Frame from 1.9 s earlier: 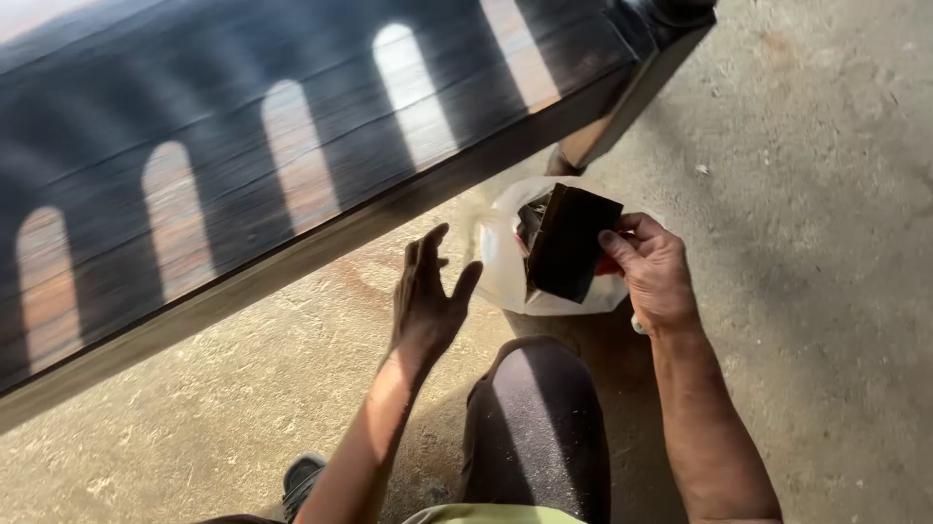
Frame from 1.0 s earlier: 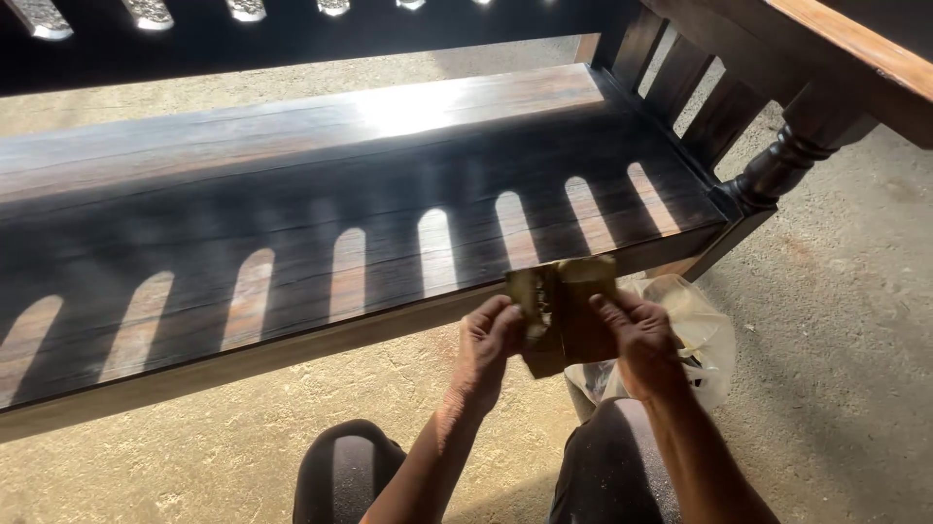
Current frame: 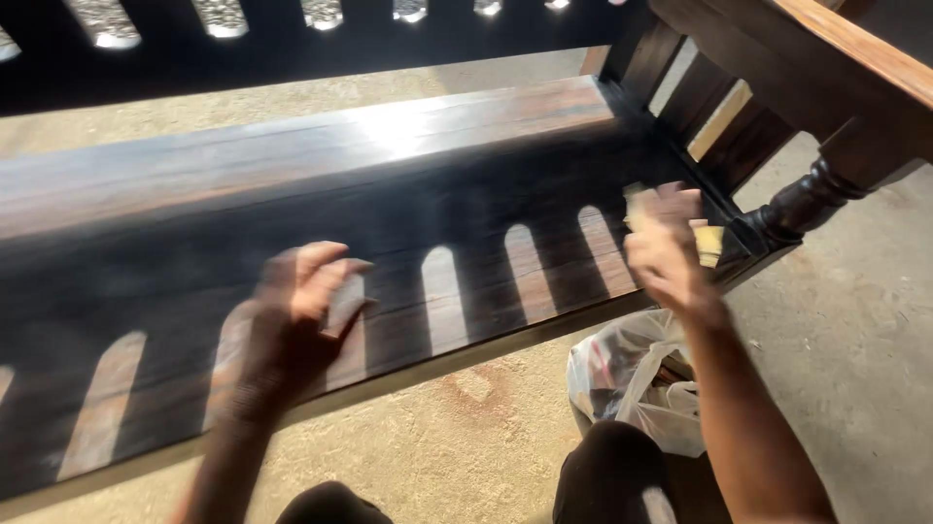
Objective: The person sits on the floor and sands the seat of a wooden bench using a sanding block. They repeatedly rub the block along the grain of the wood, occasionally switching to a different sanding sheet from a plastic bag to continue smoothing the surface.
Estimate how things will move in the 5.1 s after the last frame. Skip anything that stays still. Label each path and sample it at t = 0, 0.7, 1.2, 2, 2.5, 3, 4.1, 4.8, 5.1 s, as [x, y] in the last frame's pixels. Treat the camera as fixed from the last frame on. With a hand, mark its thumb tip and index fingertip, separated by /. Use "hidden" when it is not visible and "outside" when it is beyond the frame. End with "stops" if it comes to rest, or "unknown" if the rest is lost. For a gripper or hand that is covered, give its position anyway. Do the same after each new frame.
dark sandpaper sheet with yellow backing: [679, 233] [665, 212] [676, 276] [691, 359] [661, 354] hidden hidden hidden hidden
grey sandpaper sheet with yellow backing: hidden hidden hidden hidden hidden hidden hidden [734, 319] [684, 309]
white plastic bag: [641, 381] [641, 381] [641, 381] [684, 357] [679, 359] [724, 338] [715, 306] [621, 307] [621, 307]
left hand: [375, 309]/[364, 265] [316, 246]/[281, 203] [300, 244]/[267, 212] [649, 358]/[649, 345] [654, 352]/[645, 345] [698, 302]/[690, 301] [668, 305]/[656, 301] [719, 326]/[699, 305] [731, 349]/[668, 274]
right hand: [594, 256]/[596, 231] [619, 193]/[634, 173] [687, 356]/[686, 370] [689, 382]/[680, 368] [690, 347]/[695, 349] [644, 375]/[631, 350] [696, 306]/[698, 310] [771, 296]/[761, 301] [716, 285]/[706, 294]

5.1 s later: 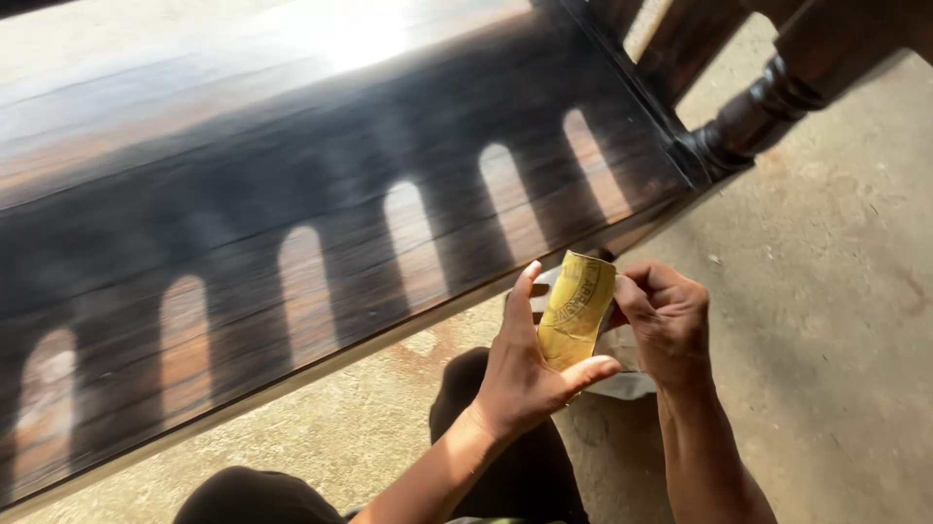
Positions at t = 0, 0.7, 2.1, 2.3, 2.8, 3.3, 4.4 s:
grey sandpaper sheet with yellow backing: [577, 310] [506, 343] [93, 273] [439, 182] [113, 254] [303, 114] [366, 116]
left hand: [611, 366]/[556, 273] [431, 315]/[449, 336] [26, 298]/outside [22, 292]/outside [8, 335]/outside outside outside
right hand: [619, 276]/[609, 286] [568, 264]/[552, 258] [54, 312]/[14, 274] [377, 176]/[384, 160] [113, 274]/[93, 238] [272, 121]/[257, 104] [358, 136]/[323, 127]

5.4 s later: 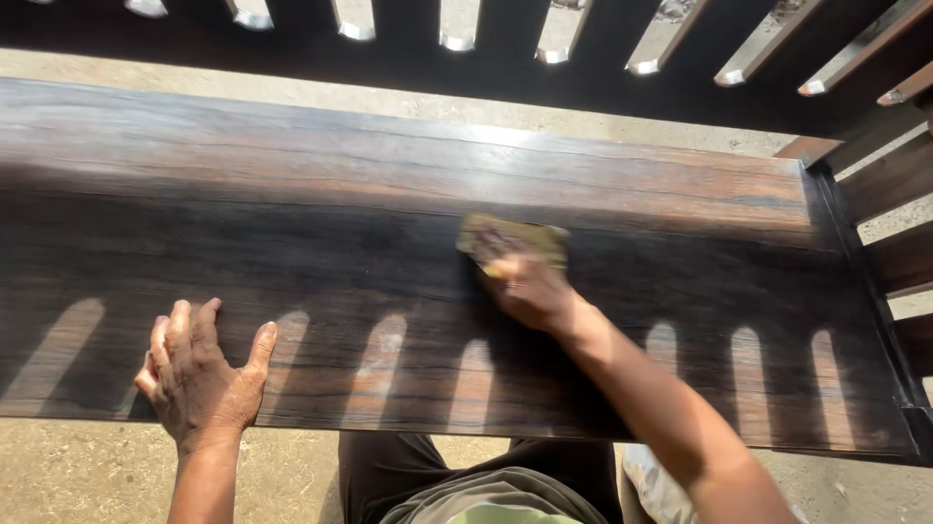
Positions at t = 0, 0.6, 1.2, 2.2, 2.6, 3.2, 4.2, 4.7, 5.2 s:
grey sandpaper sheet with yellow backing: [515, 243] [544, 245] [543, 240] [687, 270] [428, 247] [421, 248] [570, 318] [426, 264] [373, 231]
left hand: [272, 330]/[214, 302] [266, 329]/[207, 302] [262, 326]/[206, 297] [259, 323]/[200, 294] [253, 327]/[196, 298] [257, 332]/[199, 307] [263, 335]/[202, 311] [261, 339]/[202, 314] [257, 329]/[200, 303]
right hand: [502, 267]/[480, 237] [524, 264]/[507, 235] [528, 271]/[515, 242] [626, 277]/[640, 237] [400, 280]/[383, 245] [408, 277]/[387, 246] [544, 338]/[522, 305] [407, 297]/[384, 265] [356, 267]/[339, 242]

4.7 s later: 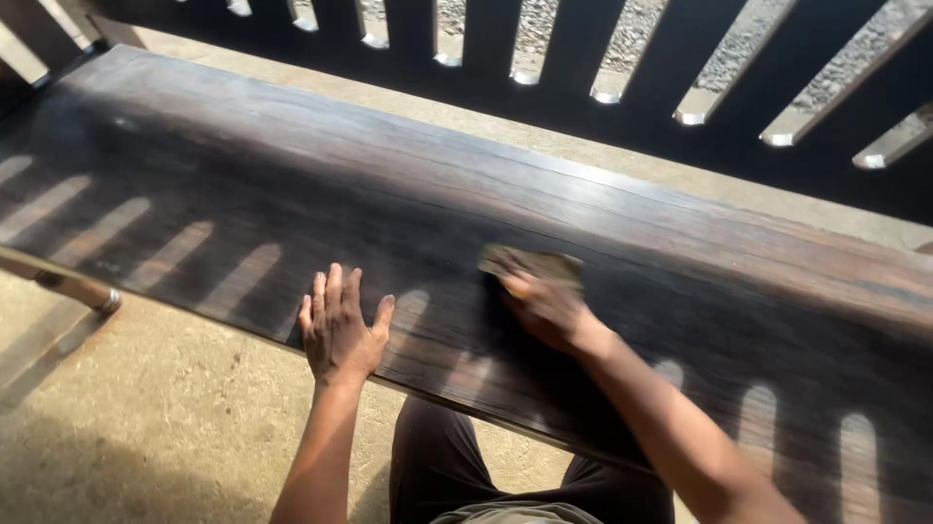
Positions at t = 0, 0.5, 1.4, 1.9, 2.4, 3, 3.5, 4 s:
grey sandpaper sheet with yellow backing: [534, 269] [492, 237] [568, 262] [510, 255] [787, 335] [772, 375] [548, 318] [505, 302]
left hand: [391, 299]/[355, 269] [389, 292]/[355, 262] [390, 293]/[359, 261] [388, 298]/[356, 271] [389, 298]/[357, 271] [323, 296]/[241, 310] [318, 294]/[239, 323] [320, 295]/[259, 322]
right hand: [511, 294]/[497, 264] [471, 264]/[463, 240] [579, 263]/[577, 246] [521, 268]/[498, 238] [709, 319]/[733, 293] [712, 395]/[707, 345] [535, 356]/[516, 309] [495, 337]/[476, 297]

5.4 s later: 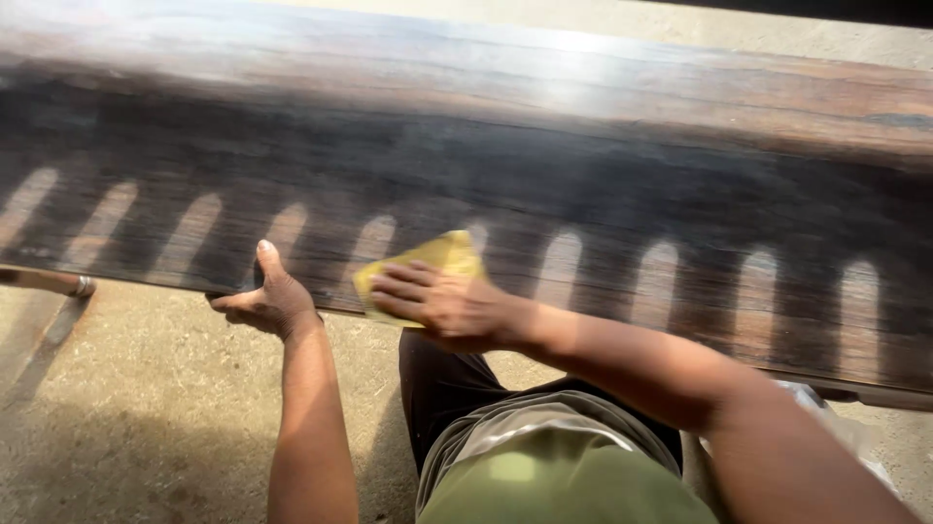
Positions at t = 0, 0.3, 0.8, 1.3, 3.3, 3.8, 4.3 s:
grey sandpaper sheet with yellow backing: [423, 277] [623, 293] [407, 234] [464, 230] [900, 313] [792, 297] [640, 262]
right hand: [424, 326]/[384, 296] [610, 334]/[572, 291] [398, 279]/[369, 238] [448, 274]/[422, 236] [841, 288]/[868, 266] [771, 290]/[790, 252] [615, 293]/[613, 246]

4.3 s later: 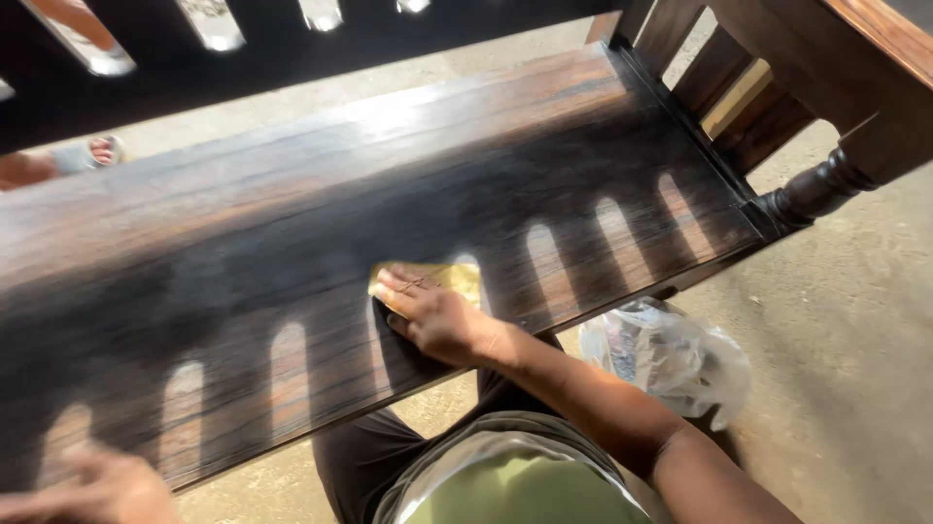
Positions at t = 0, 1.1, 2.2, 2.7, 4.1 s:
grey sandpaper sheet with yellow backing: [429, 288] [454, 223] [500, 212] [560, 182] [557, 180]
left hand: [169, 450]/[134, 433] [480, 262]/[498, 224] [526, 241]/[544, 218] [587, 206]/[599, 191] [585, 207]/[595, 187]
right hand: [419, 324]/[402, 284] [650, 209]/[653, 201] [665, 204]/[671, 201] stops

